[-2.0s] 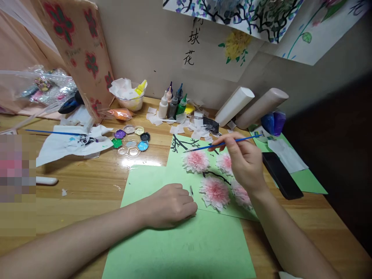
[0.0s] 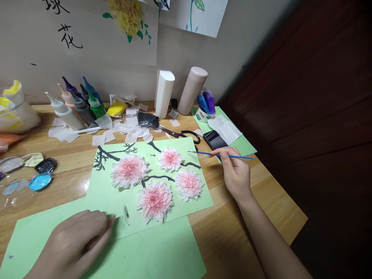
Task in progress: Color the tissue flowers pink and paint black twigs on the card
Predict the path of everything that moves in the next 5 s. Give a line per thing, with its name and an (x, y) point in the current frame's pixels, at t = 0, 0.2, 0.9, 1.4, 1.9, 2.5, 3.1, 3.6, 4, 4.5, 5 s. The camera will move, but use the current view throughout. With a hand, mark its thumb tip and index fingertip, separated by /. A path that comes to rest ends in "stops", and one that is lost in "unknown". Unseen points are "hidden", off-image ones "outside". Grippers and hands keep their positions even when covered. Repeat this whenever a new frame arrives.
thin blue paintbrush: (223, 155) (224, 154) (221, 160) (201, 146) (170, 150) (163, 157) (164, 160) (165, 152) (163, 155) (163, 156) (167, 154)
left hand: (108, 227)/(92, 246) (109, 225)/(94, 245) (110, 224)/(97, 244) (111, 224)/(97, 244) (109, 227)/(101, 246) (111, 229)/(102, 247) (110, 229)/(103, 246) (110, 229)/(104, 247) (110, 229)/(102, 247) (109, 230)/(103, 248) (109, 233)/(105, 249)
right hand: (222, 153)/(212, 154) (225, 152)/(212, 154) (217, 158)/(209, 159) (200, 144)/(191, 144) (165, 151)/(158, 154) (160, 158)/(155, 160) (158, 162)/(155, 164) (162, 155)/(155, 156) (160, 156)/(154, 157) (160, 158)/(156, 160) (159, 154)/(151, 157)

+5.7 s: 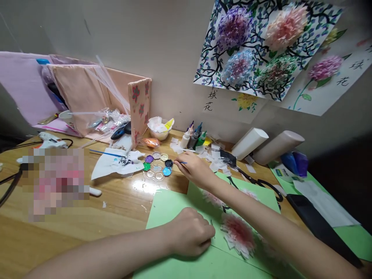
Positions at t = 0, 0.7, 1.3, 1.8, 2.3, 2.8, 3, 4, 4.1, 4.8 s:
thin blue paintbrush: (180, 162) (181, 157) (188, 161) (206, 163) (276, 189) (267, 189) (266, 189) (265, 192) (265, 192) (272, 195)
left hand: (207, 241)/(202, 240) (205, 238)/(202, 239) (205, 238)/(201, 239) (205, 236)/(202, 240) (205, 227)/(202, 236) stops
right hand: (176, 163)/(176, 167) (176, 158)/(177, 164) (186, 158)/(187, 166) (208, 161)/(203, 166) (273, 188)/(263, 187) (264, 188)/(254, 187) (264, 187)/(253, 186) (262, 190)/(253, 192) (262, 191)/(254, 193) (267, 194)/(259, 196)

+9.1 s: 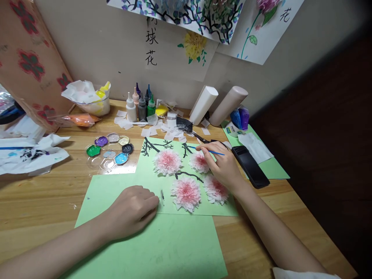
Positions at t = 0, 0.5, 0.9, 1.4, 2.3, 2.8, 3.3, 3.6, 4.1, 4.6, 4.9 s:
thin blue paintbrush: (206, 150) (206, 151) (211, 149) (132, 140) (129, 140) (202, 132) (207, 143) (205, 144) (204, 145) (216, 140) (208, 146)
left hand: (153, 203)/(146, 213) (152, 203)/(146, 214) (152, 203)/(147, 214) (152, 210)/(147, 216) (154, 212)/(149, 216) (151, 207)/(146, 215) (152, 203)/(146, 213) (152, 204)/(146, 214) (152, 204)/(147, 214) (157, 205)/(150, 210) (153, 203)/(147, 214)
right hand: (203, 150)/(196, 150) (202, 151)/(196, 153) (207, 148)/(198, 148) (127, 141)/(128, 146) (122, 138)/(129, 147) (198, 128)/(194, 133) (201, 142)/(199, 146) (200, 143)/(197, 147) (199, 143)/(197, 148) (209, 139)/(203, 142) (201, 146)/(198, 150)

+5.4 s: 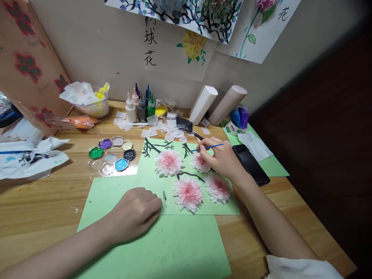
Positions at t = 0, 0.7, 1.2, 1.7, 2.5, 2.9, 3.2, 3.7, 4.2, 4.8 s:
thin blue paintbrush: (207, 147) (210, 145) (210, 145) (213, 142) (213, 142) (211, 142) (210, 143) (210, 143) (185, 147) (133, 147)
left hand: (155, 204)/(150, 215) (155, 205)/(150, 215) (155, 204)/(150, 215) (155, 204)/(150, 215) (156, 205)/(149, 215) (156, 203)/(150, 214) (156, 204)/(150, 215) (155, 205)/(149, 216) (154, 209)/(150, 217) (154, 213)/(149, 219)
right hand: (202, 147)/(199, 151) (205, 144)/(201, 149) (204, 144)/(201, 149) (207, 141)/(204, 148) (208, 140)/(204, 146) (206, 142)/(202, 148) (205, 142)/(201, 148) (205, 141)/(201, 147) (179, 145)/(173, 147) (129, 148)/(126, 153)

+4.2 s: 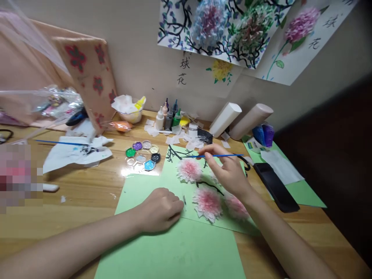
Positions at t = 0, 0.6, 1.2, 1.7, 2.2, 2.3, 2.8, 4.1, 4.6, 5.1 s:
thin blue paintbrush: (212, 156) (167, 150) (240, 152) (233, 155) (231, 156) (231, 156) (233, 155) (232, 157) (235, 156) (182, 152)
right hand: (206, 153)/(200, 154) (164, 151)/(161, 155) (237, 146)/(231, 153) (225, 152)/(222, 159) (224, 153)/(221, 161) (225, 153)/(222, 161) (227, 152)/(224, 159) (226, 153)/(221, 161) (231, 151)/(224, 159) (176, 153)/(171, 157)

